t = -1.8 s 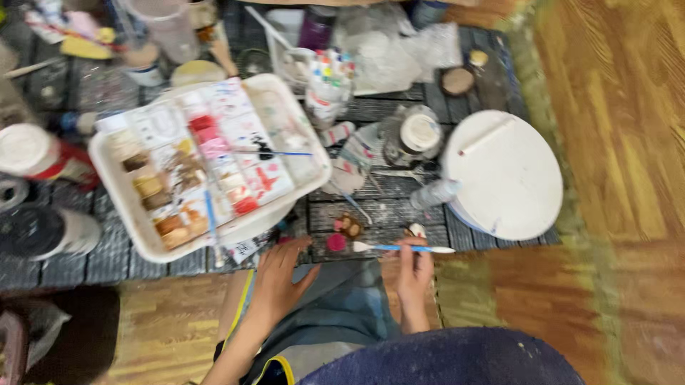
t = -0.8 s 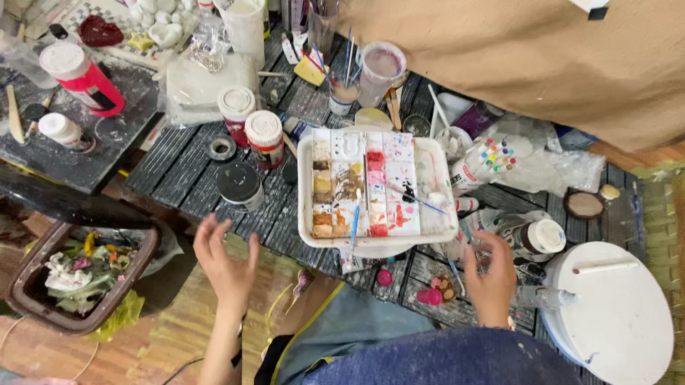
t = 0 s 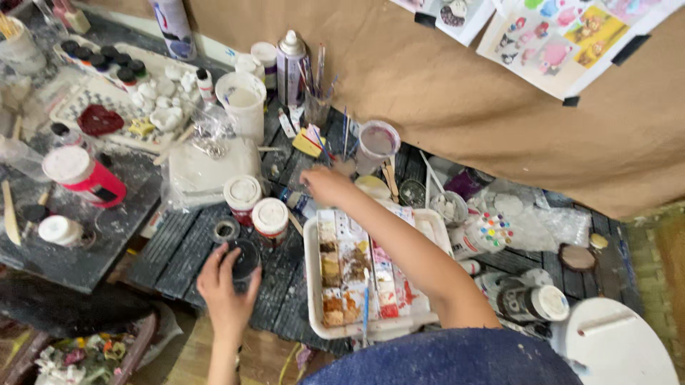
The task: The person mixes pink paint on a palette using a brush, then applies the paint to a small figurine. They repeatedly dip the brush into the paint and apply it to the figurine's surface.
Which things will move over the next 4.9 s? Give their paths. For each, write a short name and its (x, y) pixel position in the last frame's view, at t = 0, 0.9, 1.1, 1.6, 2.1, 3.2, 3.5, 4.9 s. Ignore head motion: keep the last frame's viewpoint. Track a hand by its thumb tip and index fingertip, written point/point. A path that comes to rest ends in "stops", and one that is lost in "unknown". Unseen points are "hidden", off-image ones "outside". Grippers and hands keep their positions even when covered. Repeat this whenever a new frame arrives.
black-lidded paint jar: (242, 262) (215, 266) (215, 266) (216, 263) (214, 265) (279, 297) stops
paint-speckled blue brush: hidden hidden hidden (297, 178) (325, 166) outside outside outside
left hand: (257, 271)/(235, 254) (234, 261)/(216, 261) (234, 262)/(214, 261) (236, 260)/(218, 258) (233, 261)/(205, 260) outside outside/(438, 361) outside/(443, 365)
right hand: (312, 189)/(305, 182) (299, 208)/(303, 189) (303, 226)/(304, 191) (317, 174)/(314, 173) (342, 180)/(338, 168) outside outside outside

